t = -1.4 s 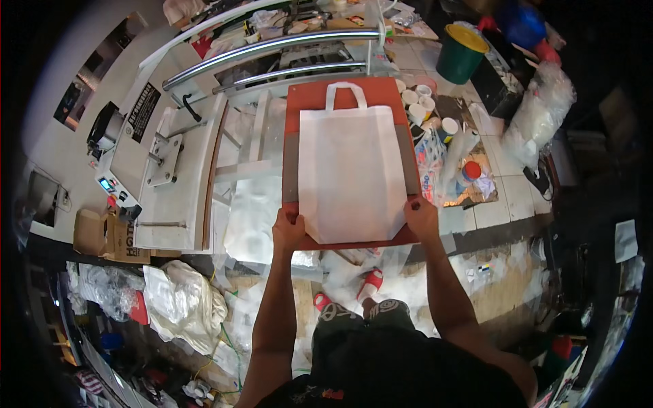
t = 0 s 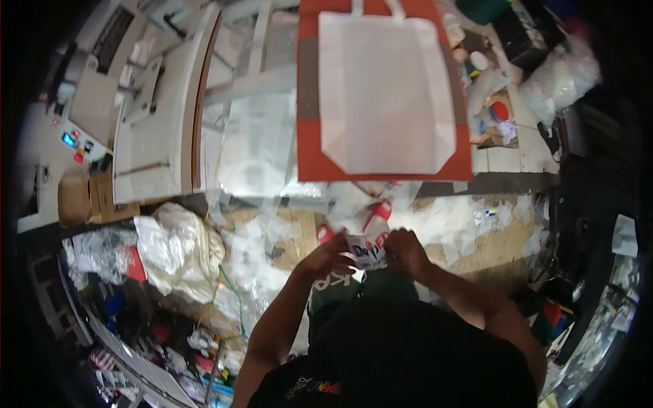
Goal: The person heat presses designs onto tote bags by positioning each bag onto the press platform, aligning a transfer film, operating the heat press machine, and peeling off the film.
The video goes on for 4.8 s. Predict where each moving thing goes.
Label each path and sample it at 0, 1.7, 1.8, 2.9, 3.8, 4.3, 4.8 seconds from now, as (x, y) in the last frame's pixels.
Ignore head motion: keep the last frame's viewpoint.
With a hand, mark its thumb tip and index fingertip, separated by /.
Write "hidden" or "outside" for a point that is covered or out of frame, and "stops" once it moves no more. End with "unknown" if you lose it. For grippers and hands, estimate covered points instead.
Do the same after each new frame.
logo transfer film: (367, 251) (378, 63) (379, 64) (372, 68) (393, 70) (392, 73) (395, 76)
heat press head with control panel: (143, 107) (143, 107) (143, 107) (143, 107) (143, 107) (143, 107) (132, 100)
left hand: (343, 229)/(361, 243) (327, 150)/(318, 125) (326, 151)/(317, 126) (356, 128)/(342, 101) (351, 108)/(343, 82) (349, 108)/(342, 86) (157, 149)/(138, 146)
right hand: (391, 256)/(389, 250) (387, 80)/(385, 59) (385, 80)/(385, 60) (389, 66)/(381, 44) (416, 111)/(431, 86) (419, 110)/(432, 87) (484, 149)/(494, 138)

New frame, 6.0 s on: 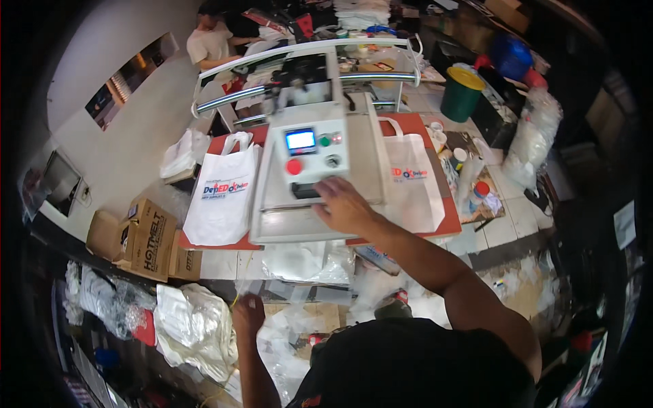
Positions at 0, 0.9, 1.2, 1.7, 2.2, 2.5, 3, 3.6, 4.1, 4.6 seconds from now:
heat press head with control panel: (314, 163) (397, 151) (397, 151) (397, 151) (397, 151) (397, 151) (397, 151) (397, 151) (397, 151) hidden
clear transfer film: (225, 189) (225, 189) (225, 189) (242, 191) (228, 190) (235, 190) (196, 230) hidden hidden hidden
left hand: (256, 299)/(254, 301) (229, 352)/(228, 358) (223, 347)/(224, 352) (200, 346)/(199, 350) (195, 326)/(195, 330) (196, 318)/(196, 319) (196, 321)/(197, 324) (193, 224)/(194, 223) (213, 228)/(204, 224) (213, 242)/(207, 235)
right hand: (319, 205)/(324, 191) (322, 189)/(325, 180) (249, 184)/(255, 174) (273, 175)/(275, 174) (236, 202)/(240, 198) (261, 178)/(265, 173) (209, 258)/(210, 254) (267, 231)/(276, 230) (268, 221)/(277, 214) (244, 217)/(241, 200)

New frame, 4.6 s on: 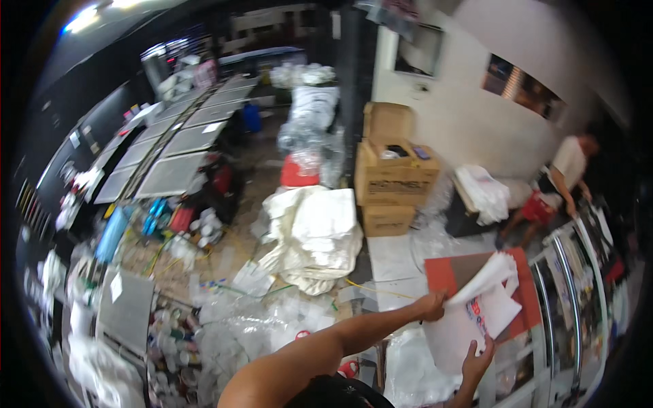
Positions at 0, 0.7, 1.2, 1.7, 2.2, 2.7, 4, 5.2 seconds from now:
stack of printed white tote bags: (474, 314) (141, 403) hidden (91, 368) (100, 371) (100, 371) hidden hidden
white tote bag: hidden hidden hidden hidden hidden hidden (434, 381) (404, 362)
left hand: (438, 306)/(443, 295) outside unknown
right hand: (470, 344)/(485, 336) (175, 394)/(163, 392) unknown

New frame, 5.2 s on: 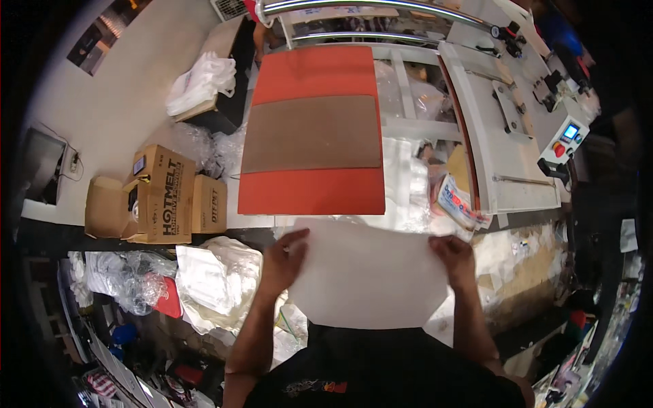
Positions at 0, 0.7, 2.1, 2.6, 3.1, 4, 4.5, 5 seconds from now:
white tote bag: (367, 273) (312, 138) (311, 139) (312, 141) stops
left hand: (304, 242)/(303, 229) (270, 151)/(268, 139) (273, 175)/(258, 165) (265, 185)/(258, 194) (254, 196)/(250, 199) (329, 305)/(324, 309) (332, 313)/(327, 315) (338, 304)/(332, 305)
right hand: (431, 243)/(430, 241) (364, 147)/(363, 136) (366, 172)/(378, 174) (370, 172)/(378, 178) (380, 182)/(383, 183) (450, 209)/(461, 189) (453, 205)/(464, 190) (467, 206)/(471, 203)

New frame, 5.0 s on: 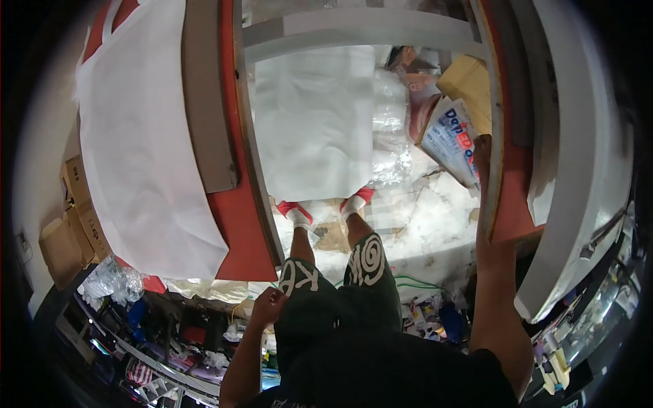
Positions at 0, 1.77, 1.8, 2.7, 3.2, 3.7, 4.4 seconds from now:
heat press head with control panel: (587, 153) (587, 153) (587, 153) (605, 63) (548, 5) (101, 94) (80, 105)
logo transfer film: (459, 133) (147, 109) (146, 108) (142, 107) (142, 107) hidden hidden
left hand: (286, 297)/(281, 296) (121, 183)/(108, 160) (121, 182)/(108, 159) (158, 254)/(155, 250) (218, 268)/(220, 268) (268, 297)/(269, 290) (306, 312)/(308, 309)
right hand: (469, 144)/(475, 140) (185, 164)/(183, 121) (184, 164)/(181, 121) (617, 197)/(621, 187) (567, 276)/(616, 253) (148, 348)/(104, 326) (446, 302)/(453, 281)

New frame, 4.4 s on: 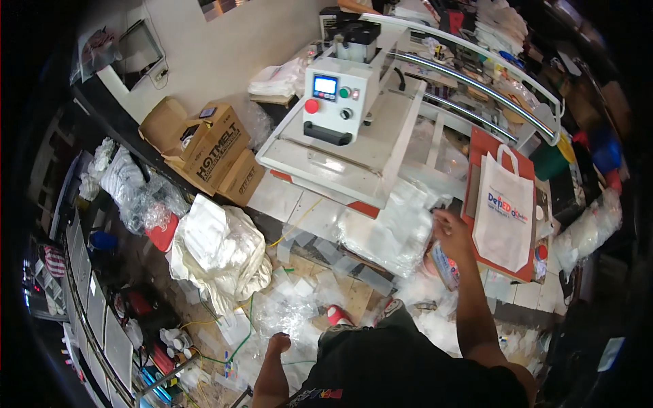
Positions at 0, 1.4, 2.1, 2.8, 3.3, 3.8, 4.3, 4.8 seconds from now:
logo transfer film: (506, 206) (428, 308) hidden hidden hidden hidden hidden hidden
white tote bag: (383, 224) (383, 224) (388, 228) (410, 278) (528, 220) (506, 216) (504, 215) (500, 215)
left hand: (287, 339)/(288, 339) (339, 335)/(337, 336) (300, 390)/(295, 388) (376, 288)/(372, 287) (505, 166)/(503, 157) (480, 203)/(479, 196) (473, 218)/(472, 205) (492, 226)/(495, 209)
right hand: (435, 225)/(437, 213) (429, 294)/(431, 292) (393, 245)/(403, 248) (437, 299)/(441, 285) (572, 217)/(568, 215) (529, 227)/(527, 220) (521, 240)/(522, 232) (501, 182)/(506, 173)

